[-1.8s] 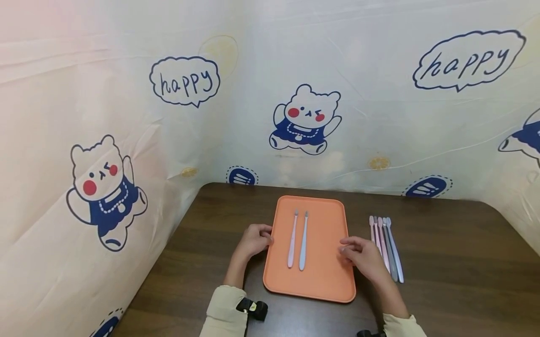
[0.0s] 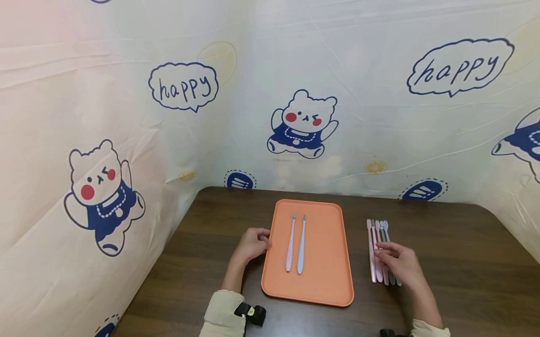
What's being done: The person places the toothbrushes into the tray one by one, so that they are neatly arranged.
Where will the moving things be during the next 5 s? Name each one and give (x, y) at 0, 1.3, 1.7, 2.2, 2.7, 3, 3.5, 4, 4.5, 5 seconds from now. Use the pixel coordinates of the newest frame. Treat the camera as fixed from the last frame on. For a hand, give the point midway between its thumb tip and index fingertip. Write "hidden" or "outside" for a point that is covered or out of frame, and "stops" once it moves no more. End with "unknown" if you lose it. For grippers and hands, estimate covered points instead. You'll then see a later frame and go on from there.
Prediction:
lavender-blue toothbrush: (390, 242) (390, 242) (390, 242) (395, 254) (395, 253) (396, 253) (397, 254) (399, 254) stops
right hand: (370, 250) (392, 257) (392, 258) (391, 259) stops

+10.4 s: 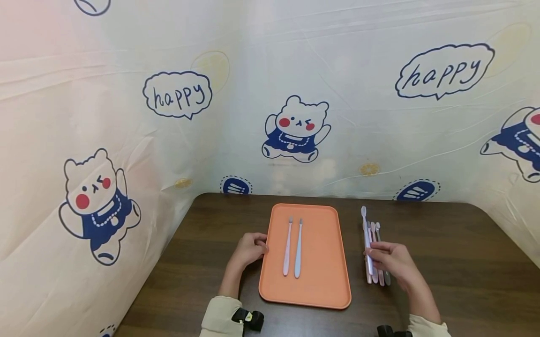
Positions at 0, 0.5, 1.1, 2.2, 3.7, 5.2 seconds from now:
lavender-blue toothbrush: (367, 241) (363, 240) (356, 241) (348, 242) (332, 245) (313, 247)
right hand: (361, 249) (357, 248) (351, 249) (342, 251) (325, 253) (306, 255)

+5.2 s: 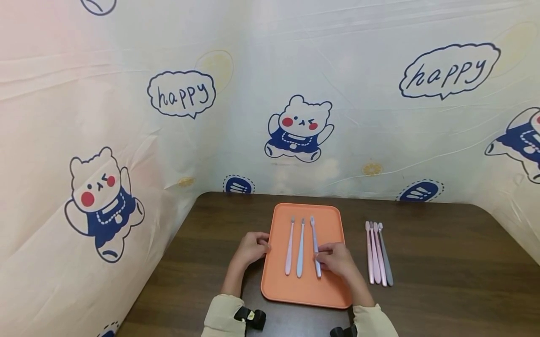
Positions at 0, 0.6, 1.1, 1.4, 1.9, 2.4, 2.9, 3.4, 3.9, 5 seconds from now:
right hand: (309, 255) (307, 256) (307, 257) (307, 257) (308, 257) (313, 254) (321, 250) (329, 248) (339, 246) (373, 248)

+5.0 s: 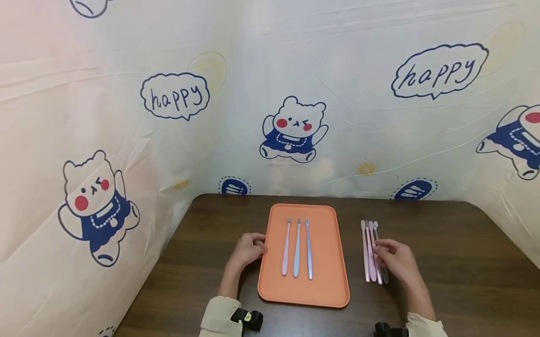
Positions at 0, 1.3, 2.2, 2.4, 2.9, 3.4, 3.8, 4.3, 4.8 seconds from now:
gray toothbrush: (381, 253) (381, 253) (382, 254) (383, 255) (384, 253) (385, 248) (382, 246) (375, 245) (370, 245)
right hand: (369, 247) (378, 257) (377, 258) (378, 258) (379, 256) (379, 253) (376, 252) (369, 251) (364, 250)

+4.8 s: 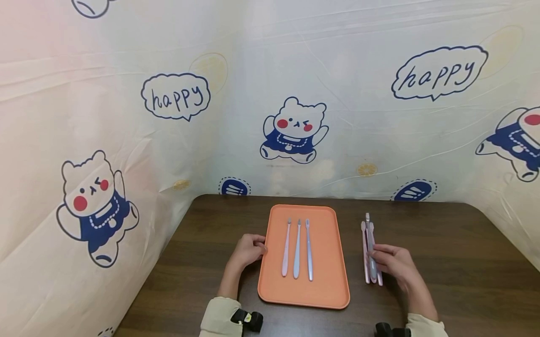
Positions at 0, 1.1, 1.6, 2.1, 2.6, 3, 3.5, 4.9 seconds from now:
gray toothbrush: (370, 245) (364, 244) (360, 243) (358, 243) (355, 243) (346, 244) (339, 244) (325, 245)
right hand: (364, 251) (358, 249) (355, 247) (353, 248) (350, 248) (341, 249) (333, 249) (318, 250)

